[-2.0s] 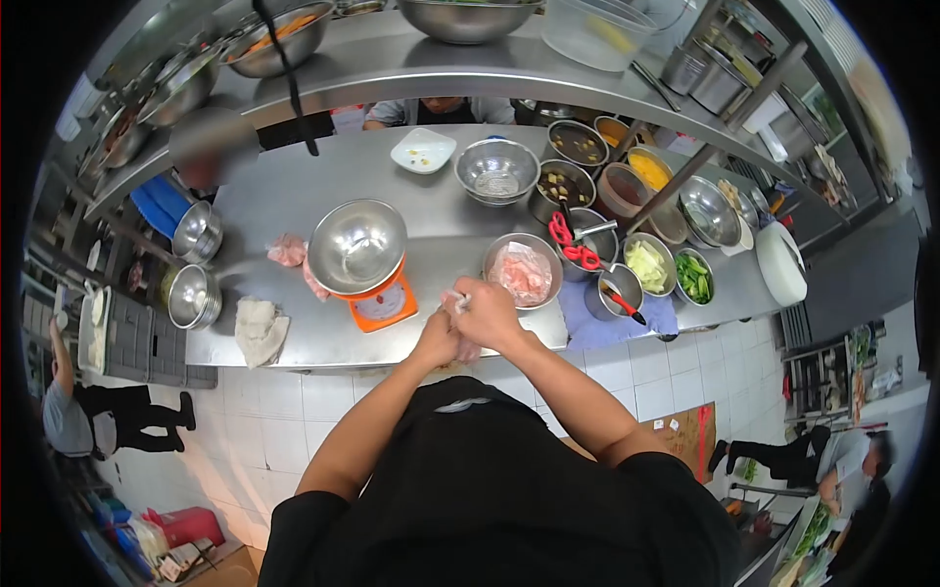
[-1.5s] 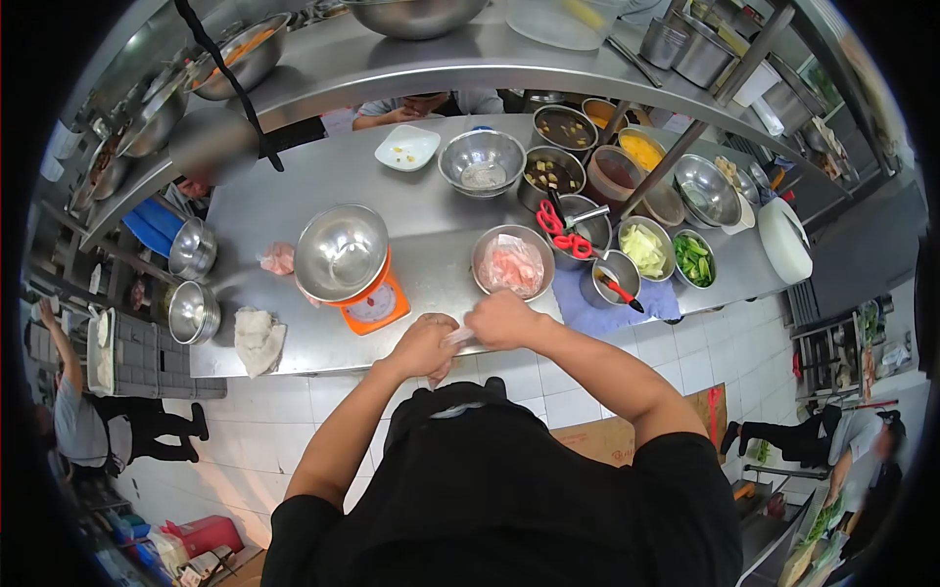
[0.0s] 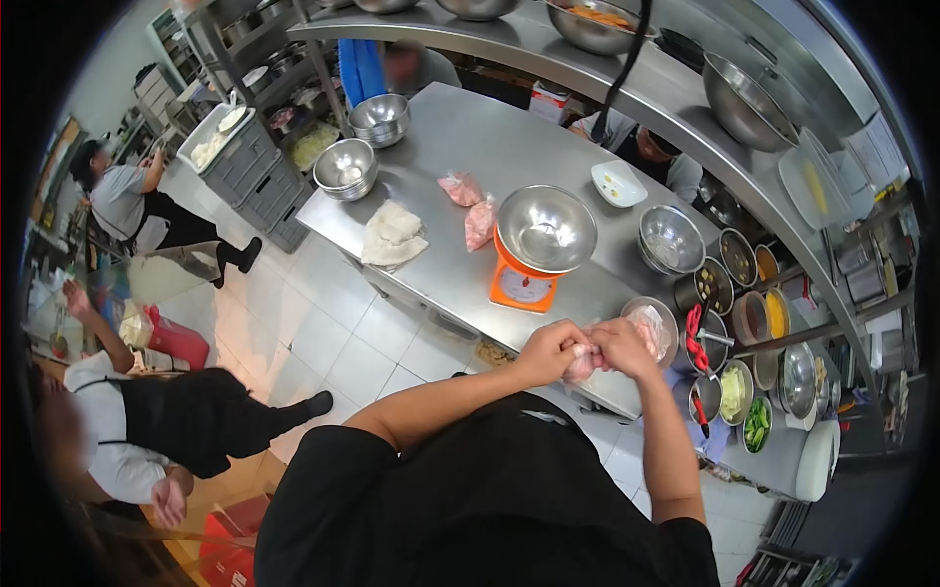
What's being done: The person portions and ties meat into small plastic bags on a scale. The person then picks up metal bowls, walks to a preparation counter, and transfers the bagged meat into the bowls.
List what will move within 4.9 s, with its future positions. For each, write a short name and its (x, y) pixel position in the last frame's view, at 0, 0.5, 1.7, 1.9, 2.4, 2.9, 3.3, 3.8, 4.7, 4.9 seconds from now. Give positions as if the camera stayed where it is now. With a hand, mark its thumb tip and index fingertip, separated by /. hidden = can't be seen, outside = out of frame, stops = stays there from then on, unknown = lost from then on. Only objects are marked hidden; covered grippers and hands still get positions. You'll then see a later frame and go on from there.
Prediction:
small plastic bag of meat: (582, 364) (562, 354) (552, 353) (551, 353) (554, 357) (551, 364) (468, 301) (440, 224) stops
left hand: (584, 346)/(582, 344) (567, 330)/(571, 331) (561, 325)/(561, 330) (559, 323)/(560, 327) (555, 325)/(557, 333) (543, 339)/(542, 350) (464, 282)/(462, 285) (434, 229)/(418, 211) (462, 249)/(463, 236) (537, 383)/(546, 385)
right hand: (589, 334)/(591, 349) (566, 335)/(567, 333) (560, 336)/(561, 332) (558, 332)/(560, 336) (551, 335)/(558, 337) (559, 327)/(568, 324) (560, 334)/(561, 328) (582, 383)/(583, 382) (626, 382)/(629, 383) (623, 385)/(625, 383)

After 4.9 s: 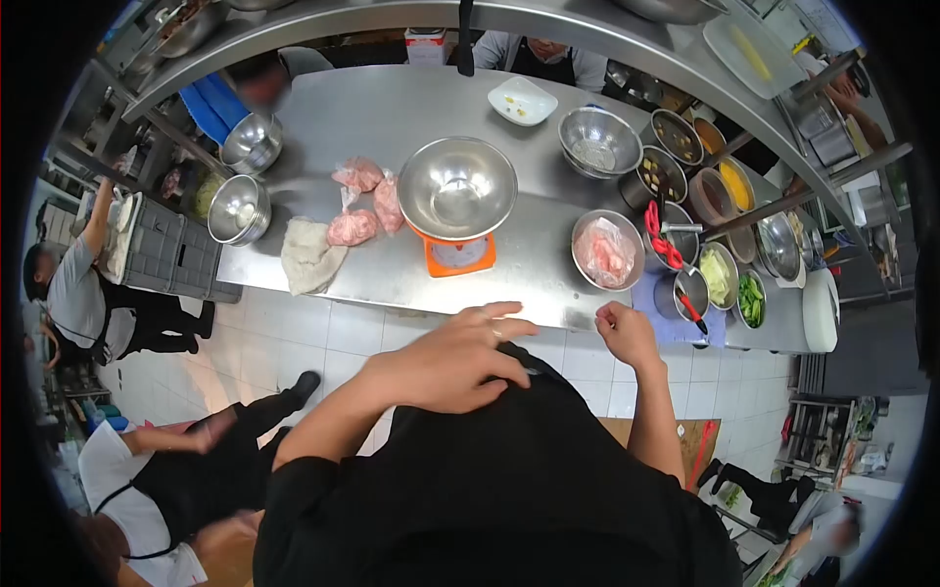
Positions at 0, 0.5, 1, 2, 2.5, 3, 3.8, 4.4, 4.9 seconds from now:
small clear bag for meat: hidden hidden (567, 288) (540, 306) (564, 287) (570, 296) (559, 285) (550, 275) (585, 302)
raw pink meat piece: hidden hidden hidden (607, 246) (626, 257) (573, 292) hidden hidden hidden
left hand: (504, 378)/(514, 378) (533, 368)/(536, 360) (538, 276)/(539, 247) (531, 289)/(515, 289) (559, 270)/(549, 269) (565, 268)/(562, 274) (561, 262)/(560, 267) (576, 307)/(556, 261) (567, 302)/(555, 300)
right hand: (601, 317)/(603, 313) (622, 255)/(625, 251) (607, 245)/(619, 240) (606, 242)/(610, 235) (634, 237)/(631, 231) (579, 272)/(564, 272) (561, 286)/(553, 275) (563, 273)/(562, 269) (617, 295)/(620, 252)

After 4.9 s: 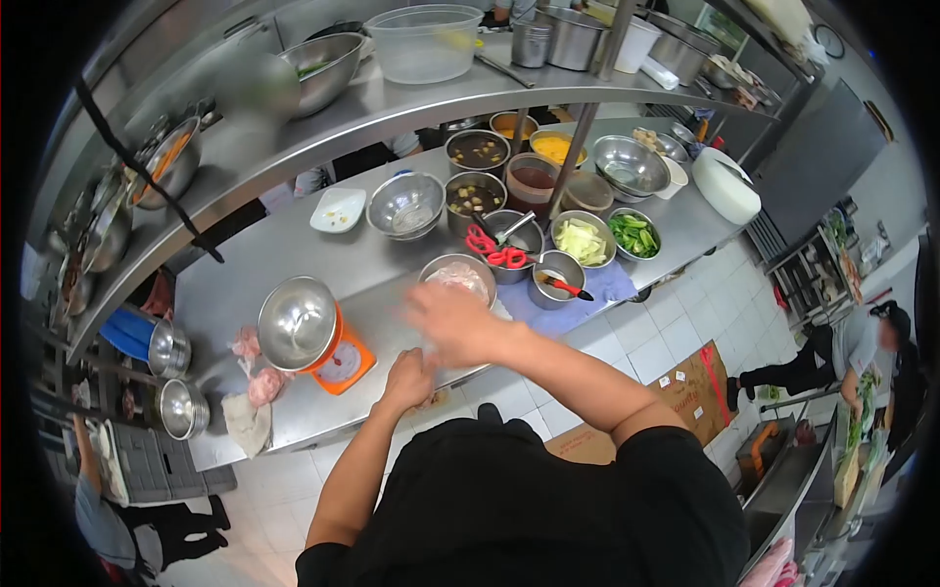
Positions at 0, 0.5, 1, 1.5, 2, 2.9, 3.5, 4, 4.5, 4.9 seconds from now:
small clear bag for meat: (430, 354) (474, 348) (465, 354) (486, 270) (430, 342) (418, 361) (414, 384) (411, 373) (428, 366) (385, 331)
left hand: (432, 359)/(427, 362) (435, 372)/(428, 362) (438, 376)/(433, 375) (449, 320)/(453, 306) (409, 368)/(402, 367) (404, 360)/(407, 356) (367, 372)/(379, 377) (380, 360)/(388, 372) (406, 365)/(407, 355) (404, 342)/(393, 319)
right hand: (429, 338)/(402, 306) (470, 335)/(472, 346) (464, 347)/(464, 336) (469, 326)/(458, 348) (403, 345)/(419, 353) (407, 356)/(403, 340) (384, 371)/(373, 353) (391, 366)/(388, 362) (388, 351)/(387, 327) (475, 299)/(493, 294)

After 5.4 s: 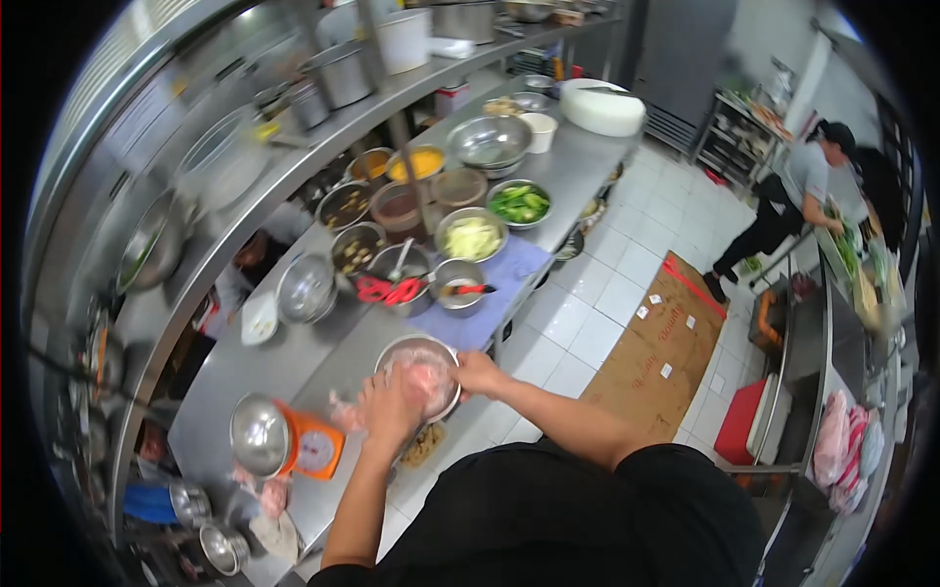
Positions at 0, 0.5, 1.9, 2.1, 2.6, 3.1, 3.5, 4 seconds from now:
small steel meat bowl: (417, 377) (643, 266) (701, 127) (701, 119) (715, 130) (767, 186) (821, 268) (853, 320)
crumpled meat-stained plastic wrap: (420, 377) (648, 267) (704, 129) (701, 122) (638, 86) hidden hidden hidden
left hand: (417, 395)/(397, 359) (632, 305)/(630, 251) (692, 130)/(692, 129) (689, 123)/(689, 121) (636, 90)/(627, 82) (755, 181)/(750, 186) (812, 262)/(809, 266) (862, 331)/(867, 337)
right hand: (450, 364)/(449, 368) (654, 287)/(658, 295) (709, 144)/(710, 146) (709, 135)/(712, 137) (722, 146)/(720, 149) (765, 202)/(762, 205) (811, 283)/(809, 285) (843, 329)/(840, 331)

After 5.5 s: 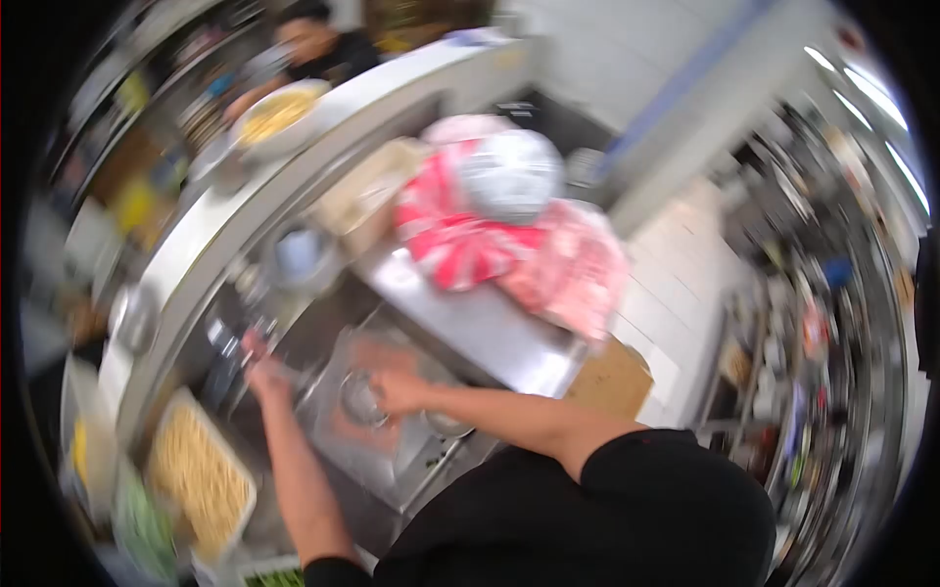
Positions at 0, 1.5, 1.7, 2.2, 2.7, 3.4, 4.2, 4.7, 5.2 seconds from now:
small plastic bag of meat: hidden (810, 304) (810, 304) (810, 304) (810, 304) (812, 304) (787, 258) (780, 307) (770, 370)
small clear bag for meat: hidden (808, 350) (808, 350) (808, 350) (809, 348) (832, 306) (803, 292) (794, 367) (682, 381)
tied bag of pink meat: hidden (817, 309) (817, 309) (817, 309) (817, 309) (817, 309) (809, 289) (802, 360) (695, 382)
tied bag of pink meat: hidden (813, 316) (813, 316) (813, 316) (813, 316) (811, 312) (790, 265) (780, 310) (769, 374)
left hand: (245, 339)/(250, 326) (644, 356)/(636, 350) (670, 337)/(662, 334) (768, 301)/(762, 300) (815, 307)/(812, 298) (816, 309)/(818, 305) (798, 261)/(796, 264) (790, 313)/(787, 315) (773, 380)/(775, 378)
right hand: (382, 401)/(377, 388) (698, 494)/(695, 499) (705, 471)/(699, 477) (789, 362)/(792, 364) (818, 338)/(822, 345) (836, 295)/(840, 294) (813, 291)/(812, 294) (809, 361)/(805, 368) (700, 387)/(700, 386)

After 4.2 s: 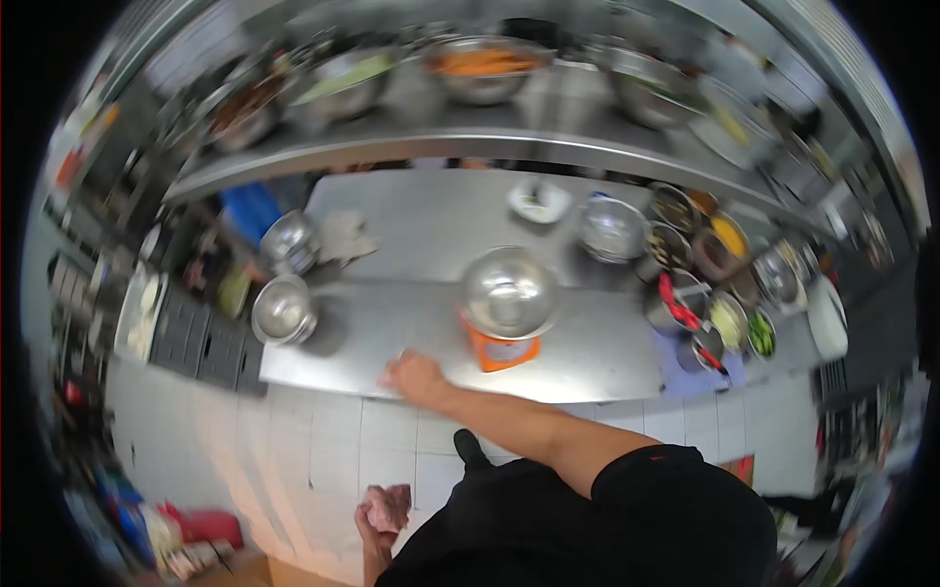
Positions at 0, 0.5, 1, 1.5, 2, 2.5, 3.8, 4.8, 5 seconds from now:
small plastic bag of meat: (382, 512) (519, 490) (645, 461) (769, 405) (813, 404) (849, 382) (847, 295) (827, 219) (820, 210)
small clear bag for meat: (394, 379) (677, 456) (689, 567) (748, 539) (791, 511) (831, 457) (860, 297) (831, 215) (824, 205)
tied bag of pink meat: (391, 383) (693, 473) (697, 564) (758, 533) (800, 503) (836, 450) (860, 291) (837, 214) (830, 204)
tied bag of pink meat: (397, 502) (537, 497) (656, 465) (772, 408) (816, 406) (850, 379) (845, 291) (825, 213) (819, 203)
left hand: (375, 496)/(388, 497) (544, 483)/(550, 489) (673, 462)/(672, 464) (786, 406)/(780, 410) (829, 398)/(823, 404) (858, 369)/(856, 377) (849, 284)/(848, 289) (828, 209)/(829, 208) (821, 199)/(822, 197)
right hand: (396, 376)/(400, 367) (709, 472)/(708, 464) (704, 560)/(702, 560) (746, 556)/(744, 555) (802, 506)/(800, 508) (840, 447)/(838, 453) (866, 291)/(865, 290) (838, 206)/(835, 205) (831, 196)/(827, 196)

